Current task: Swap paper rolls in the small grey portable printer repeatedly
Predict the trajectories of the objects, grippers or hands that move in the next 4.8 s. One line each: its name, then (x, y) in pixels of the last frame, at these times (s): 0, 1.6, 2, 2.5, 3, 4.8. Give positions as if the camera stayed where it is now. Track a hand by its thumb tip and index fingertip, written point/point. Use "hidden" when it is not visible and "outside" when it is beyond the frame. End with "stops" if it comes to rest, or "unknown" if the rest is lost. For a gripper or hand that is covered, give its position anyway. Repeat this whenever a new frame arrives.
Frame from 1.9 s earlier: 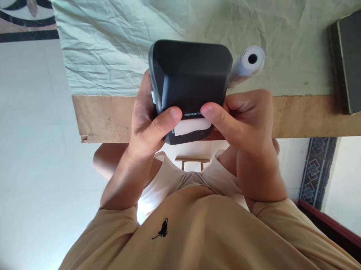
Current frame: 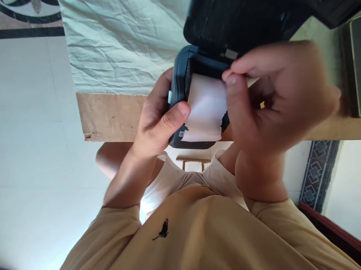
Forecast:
thick white paper roll with narrow core: (257, 65) (257, 65) (257, 65) (257, 65) (257, 65) (215, 83)
thin white paper roll with wide black core: (208, 99) (334, 59) (297, 63) (309, 62) hidden (311, 65)
left hand: (194, 98)/(201, 69) (173, 88)/(197, 67) (174, 89)/(198, 66) (176, 86)/(204, 67) (179, 85)/(207, 70) (168, 105)/(196, 73)
right hand: (236, 79)/(221, 81) (288, 65)/(300, 71) (269, 78)/(290, 50) (276, 78)/(306, 44) (270, 84)/(269, 66) (206, 98)/(194, 93)

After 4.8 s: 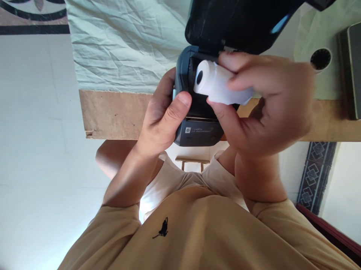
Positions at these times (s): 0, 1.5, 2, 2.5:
small grey portable printer: (202, 96) (208, 97) (211, 95) (213, 85)
thick white paper roll with narrow core: (220, 81) (209, 104) (206, 130) (210, 123)
left hand: (175, 101)/(201, 70) (200, 116)/(191, 50) (191, 111)/(200, 70) (181, 73)/(201, 53)

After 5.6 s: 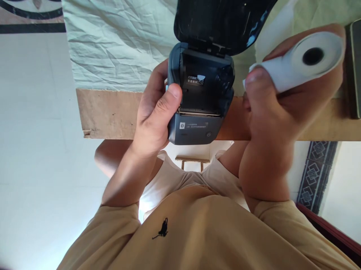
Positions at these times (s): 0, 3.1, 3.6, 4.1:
thin white paper roll with wide black core: hidden hidden (294, 61) (219, 80)
left hand: (169, 87)/(189, 64) (204, 96)/(191, 46) (187, 82)/(194, 65) (196, 89)/(199, 65)

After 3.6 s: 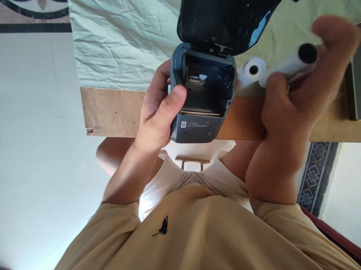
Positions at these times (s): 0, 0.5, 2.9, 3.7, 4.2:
thin white paper roll with wide black core: (293, 63) (220, 81) (202, 130) stops
left hand: (189, 80)/(196, 65) (197, 87)/(201, 65) (179, 123)/(183, 55) (177, 109)/(190, 74) (174, 114)/(188, 75)
right hand: (280, 86)/(312, 20) (261, 92)/(250, 86) unknown

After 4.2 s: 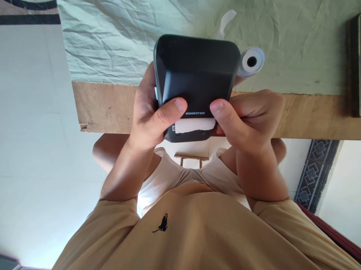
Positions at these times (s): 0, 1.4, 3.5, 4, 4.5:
small grey portable printer: (195, 86) (201, 79) (191, 88) (193, 88) (196, 87)
thin white paper roll with wide black core: (195, 125) (197, 126) (197, 91) hidden hidden
left hand: (165, 109)/(181, 67) (160, 86)/(183, 62) (178, 84)/(189, 52) (94, 25)/outside (169, 80)/(184, 44)
right hand: (207, 103)/(227, 137) (222, 99)/(229, 138) (205, 72)/(210, 92) unknown

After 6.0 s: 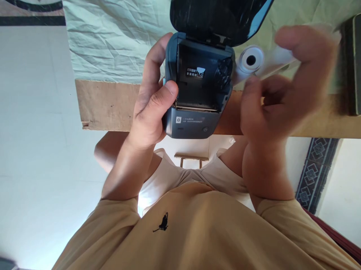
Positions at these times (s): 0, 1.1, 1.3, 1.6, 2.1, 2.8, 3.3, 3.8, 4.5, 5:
small grey portable printer: (198, 87) (199, 86) (199, 86) (199, 86) (198, 86) (198, 85) (196, 88) (191, 90) (194, 87) (198, 89)
thick white paper roll with narrow core: (248, 64) (244, 88) (244, 91) (243, 95) (241, 92) (243, 86) (232, 79) (219, 71) (201, 90) (203, 98)
left hand: (173, 82)/(182, 42) (174, 88)/(182, 39) (175, 87)/(192, 41) (174, 87)/(189, 39) (179, 87)/(186, 38) (159, 81)/(182, 38) (165, 90)/(184, 43) (172, 102)/(184, 44) (172, 50)/outside (186, 130)/(173, 39)
right hand: (257, 83)/(268, 47) (229, 99)/(235, 70) (233, 108)/(231, 84) (228, 105)/(237, 78) (231, 104)/(231, 78) (230, 105)/(243, 66) unknown

